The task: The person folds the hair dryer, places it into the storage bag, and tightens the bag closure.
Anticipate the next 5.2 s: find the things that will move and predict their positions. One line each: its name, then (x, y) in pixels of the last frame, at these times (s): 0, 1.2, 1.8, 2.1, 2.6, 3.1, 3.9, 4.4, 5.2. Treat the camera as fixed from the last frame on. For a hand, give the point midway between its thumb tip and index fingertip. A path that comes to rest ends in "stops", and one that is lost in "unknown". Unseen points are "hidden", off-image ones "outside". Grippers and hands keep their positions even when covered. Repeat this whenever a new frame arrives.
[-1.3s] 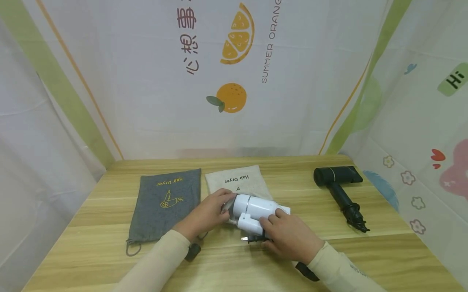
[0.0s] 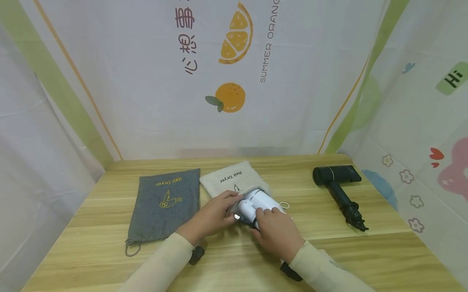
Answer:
white folding hair dryer: (259, 208) (260, 204) (259, 203) (259, 202) (257, 202) (249, 213) (252, 214) stops
left hand: (235, 206) (234, 206) (232, 205) (233, 205) (233, 204) (230, 206) (236, 216) (240, 220) (238, 219)
right hand: (253, 226) (244, 223) (245, 220) (244, 218) (240, 219) (247, 202) (253, 193) (255, 191) (263, 204)

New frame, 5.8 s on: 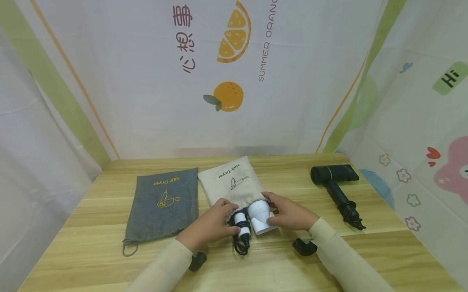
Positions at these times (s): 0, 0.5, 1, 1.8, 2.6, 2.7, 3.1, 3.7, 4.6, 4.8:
white folding hair dryer: (252, 214) (251, 214) (251, 214) (248, 214) (247, 215) (247, 215) (247, 215) (246, 216) (242, 218) (243, 218)

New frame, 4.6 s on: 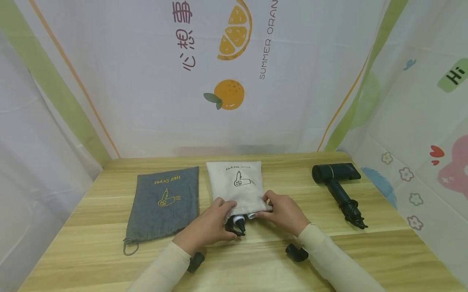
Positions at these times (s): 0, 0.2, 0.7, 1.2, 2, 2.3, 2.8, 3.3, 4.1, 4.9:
white folding hair dryer: (243, 217) (244, 217) (242, 215) (240, 212) (230, 221) (232, 222) (230, 221) (226, 220) hidden hidden
left hand: (233, 220) (230, 219) (229, 217) (224, 206) (220, 211) (226, 217) (229, 218) (225, 215) (223, 212) (213, 213)
right hand: (257, 211) (256, 209) (259, 211) (258, 210) (253, 213) (253, 213) (255, 210) (255, 207) (254, 206) (269, 216)

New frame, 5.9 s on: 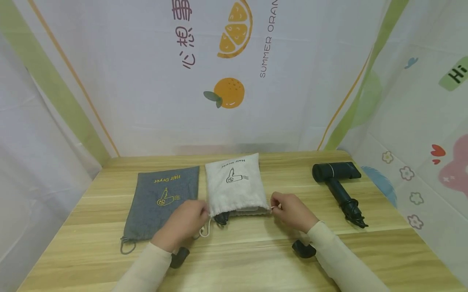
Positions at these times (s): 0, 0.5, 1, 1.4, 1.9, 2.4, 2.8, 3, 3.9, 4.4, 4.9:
left hand: (202, 216) (208, 211) (218, 216) (217, 220) (218, 218) (218, 218) (217, 220) (216, 222) (210, 218) (207, 216) (210, 213)
right hand: (271, 209) (272, 210) (263, 209) (256, 210) (252, 211) (254, 211) (258, 209) (259, 207) stops

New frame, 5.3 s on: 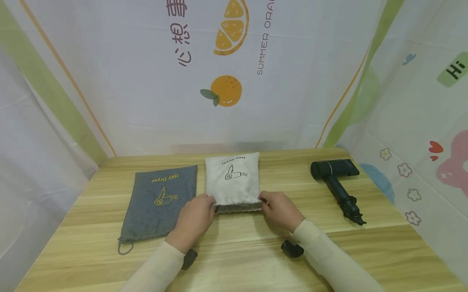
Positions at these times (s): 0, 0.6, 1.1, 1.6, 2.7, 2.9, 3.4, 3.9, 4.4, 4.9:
left hand: (212, 208) (211, 206) (212, 213) (211, 215) (206, 211) (205, 210) (205, 214) (201, 215) (197, 214) (191, 218)

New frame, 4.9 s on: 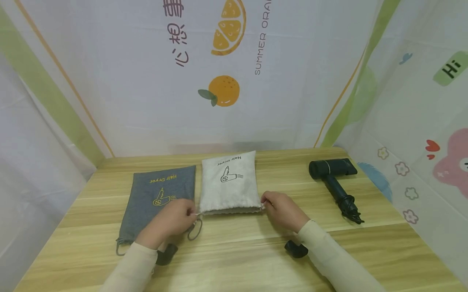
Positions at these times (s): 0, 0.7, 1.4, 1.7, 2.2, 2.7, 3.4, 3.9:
left hand: (189, 219) (199, 218) (194, 217) (196, 218) (187, 219) (175, 224) (170, 216) (165, 213)
right hand: (260, 205) (259, 204) (262, 207) (263, 207) (270, 208) (277, 210) (282, 206) (286, 203)

